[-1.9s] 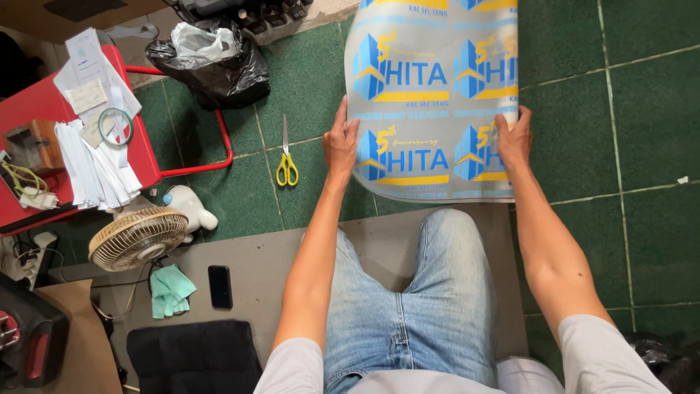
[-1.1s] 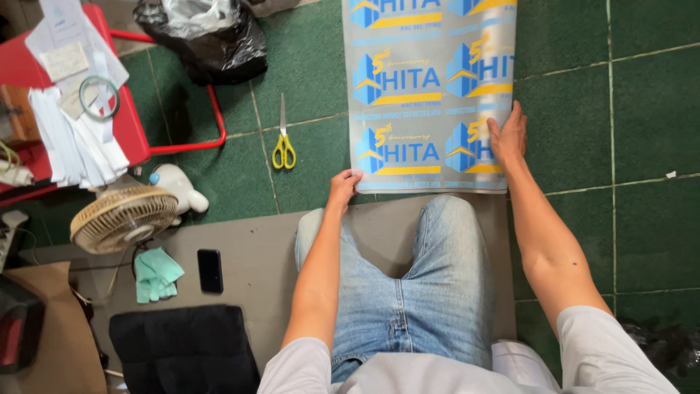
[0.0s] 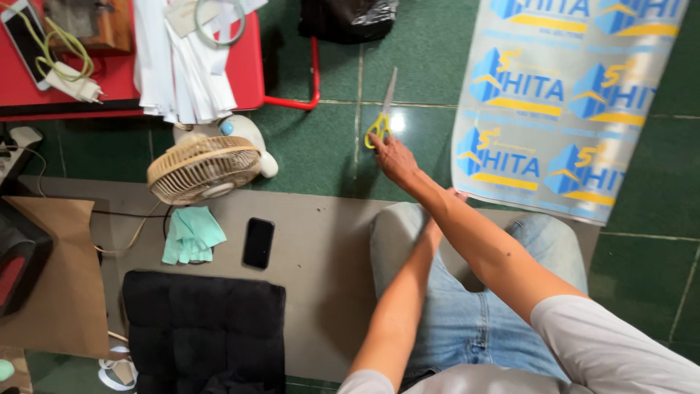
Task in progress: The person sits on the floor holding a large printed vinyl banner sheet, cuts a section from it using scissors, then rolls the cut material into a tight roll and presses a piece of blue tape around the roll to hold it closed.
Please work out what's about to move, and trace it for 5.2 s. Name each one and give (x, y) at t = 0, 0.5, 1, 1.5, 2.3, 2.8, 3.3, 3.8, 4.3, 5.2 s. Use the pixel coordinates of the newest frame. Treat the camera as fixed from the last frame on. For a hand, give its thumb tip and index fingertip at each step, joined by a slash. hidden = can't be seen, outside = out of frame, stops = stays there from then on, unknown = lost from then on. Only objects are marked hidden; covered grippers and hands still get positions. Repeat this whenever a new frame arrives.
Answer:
yellow-handled scissors: (384, 116) (386, 123) (548, 218) (570, 286) (548, 243) (549, 237) (553, 240) (550, 239) (544, 237) (550, 237)
large printed banner sheet roll: (563, 101) (549, 103) (558, 122) (545, 146) stops
left hand: (475, 181)/(477, 172) (474, 181)/(472, 174) (469, 182)/(473, 176) (520, 190)/(512, 187) (545, 192)/(532, 183) stops
right hand: (372, 151)/(364, 129) (370, 135)/(395, 112) (525, 230)/(524, 210) (560, 288)/(535, 283) (530, 243)/(517, 248) (529, 239)/(517, 242) (531, 238)/(519, 244) (527, 243)/(517, 241) (520, 241)/(524, 242) (530, 240)/(524, 243)

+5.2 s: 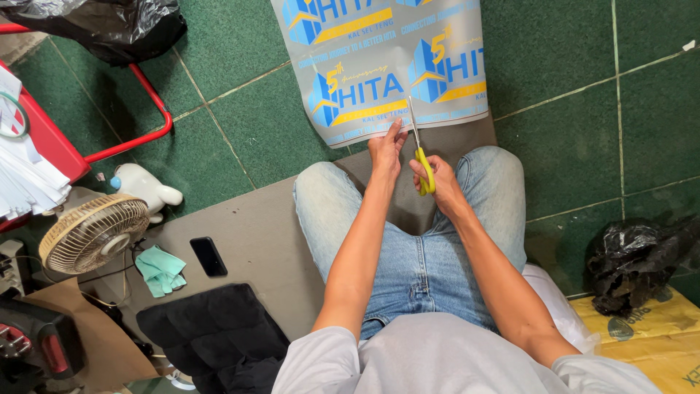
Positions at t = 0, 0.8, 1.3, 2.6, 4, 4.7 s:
yellow-handled scissors: (420, 153) (421, 152) (420, 154) (421, 131) (419, 101) (422, 87)
left hand: (401, 111)/(396, 106) (405, 115)/(399, 110) (405, 117)/(400, 110) (407, 118)/(402, 112) (407, 123)/(405, 121) (413, 128)/(411, 129)
right hand: (412, 162)/(415, 164) (415, 160)/(415, 166) (411, 166)/(421, 168) (411, 142)/(424, 149) (411, 114)/(427, 123) (411, 101)/(427, 110)

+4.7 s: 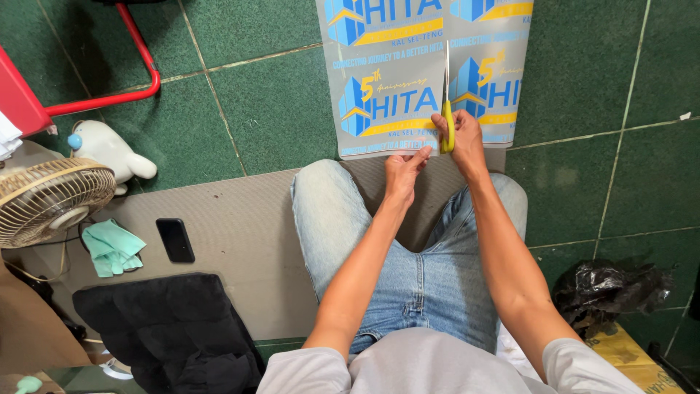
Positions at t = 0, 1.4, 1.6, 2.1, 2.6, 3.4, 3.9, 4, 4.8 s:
yellow-handled scissors: (447, 104) (445, 55) (446, 48) (446, 18) (446, 3) outside outside outside outside
large printed banner sheet roll: (424, 74) (476, 47) (487, 23) stops
right hand: (434, 116)/(447, 128) (430, 65)/(447, 76) (430, 58)/(446, 70) (429, 29)/(443, 45) (426, 8)/(436, 26) outside outside outside outside

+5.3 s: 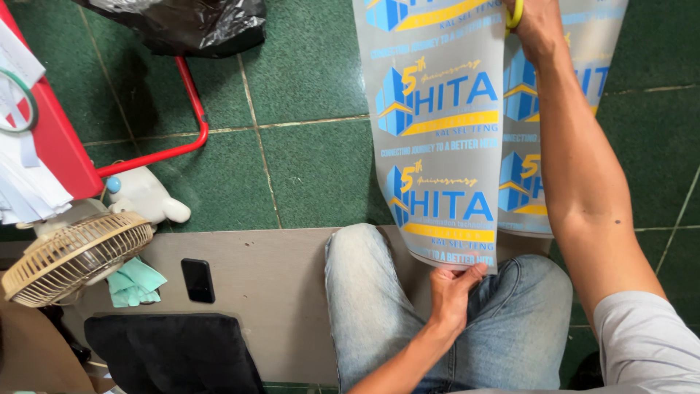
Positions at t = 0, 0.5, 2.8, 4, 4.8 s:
yellow-handled scissors: (514, 11) outside (540, 301) (542, 296) (571, 263)
printed strip with three HITA logos: (437, 134) (428, 111) (249, 101) (292, 131) (293, 170)
left hand: (484, 267)/(480, 258) (473, 251)/(469, 246) (386, 218)/(438, 207) (249, 254)/(254, 241) (333, 224)/(331, 209)
right hand: outside outside (531, 287)/(524, 283) (539, 288)/(530, 285) (544, 254)/(556, 246)

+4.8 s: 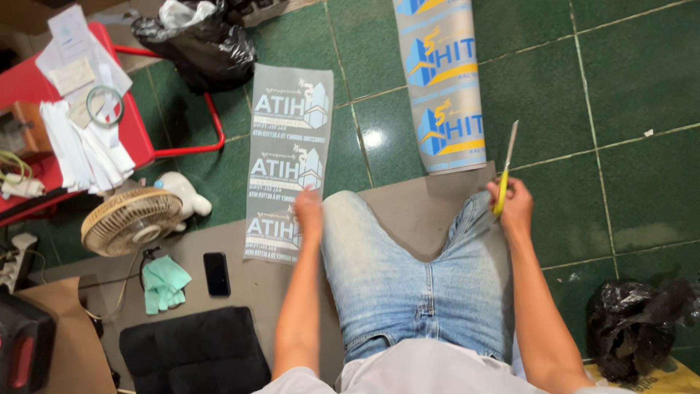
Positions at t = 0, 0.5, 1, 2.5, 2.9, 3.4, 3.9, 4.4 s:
yellow-handled scissors: (504, 177) (527, 164) (523, 157) stops
large printed banner sheet roll: (441, 83) (441, 83) (438, 71) (450, 46) (410, 80) (395, 88) (376, 92) (377, 97)
printed strip with large HITA logos: hidden hidden hidden (503, 71) (442, 91) (434, 96) (432, 100) (429, 109)
left hand: (318, 187)/(315, 179) (496, 142)/(487, 124) (461, 159)/(453, 142) (471, 50)/(469, 49) (422, 77)/(423, 82) (408, 78)/(404, 83) (388, 90)/(386, 91) (384, 93)/(387, 97)
right hand: (490, 184)/(500, 179) (515, 174)/(526, 172) (453, 111)/(469, 97) (451, 114)/(477, 81) (457, 120)/(473, 113) (458, 124)/(459, 123) (472, 124)/(472, 123) (468, 132)/(468, 131)

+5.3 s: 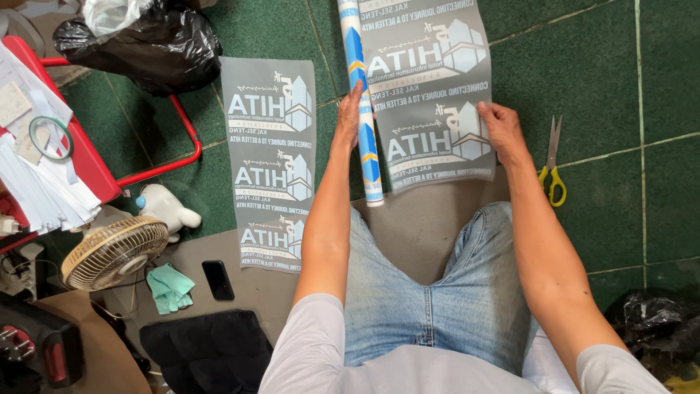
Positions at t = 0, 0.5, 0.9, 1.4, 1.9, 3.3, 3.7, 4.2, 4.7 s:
large printed banner sheet roll: (361, 101) (358, 97) (382, 93) (385, 98) (394, 120) stops
printed strip with large HITA logos: (429, 94) (468, 96) (471, 94) (465, 97) (364, 125) (284, 258) (327, 291) (353, 356) outside
left hand: (363, 74)/(373, 89) (364, 68)/(368, 83) (398, 84)/(367, 75) (394, 96)/(368, 84) (333, 151)/(343, 146) (328, 333)/(333, 326) (395, 389)/(389, 372) (371, 286)/(395, 291) (452, 384)/(514, 351)
right hand: (477, 101)/(469, 108) (512, 101)/(505, 109) (519, 104)/(517, 90) (510, 93)/(510, 63) (403, 104)/(403, 57) (326, 221)/(329, 213) (359, 262)/(356, 247) (398, 354)/(372, 339) outside/(492, 392)

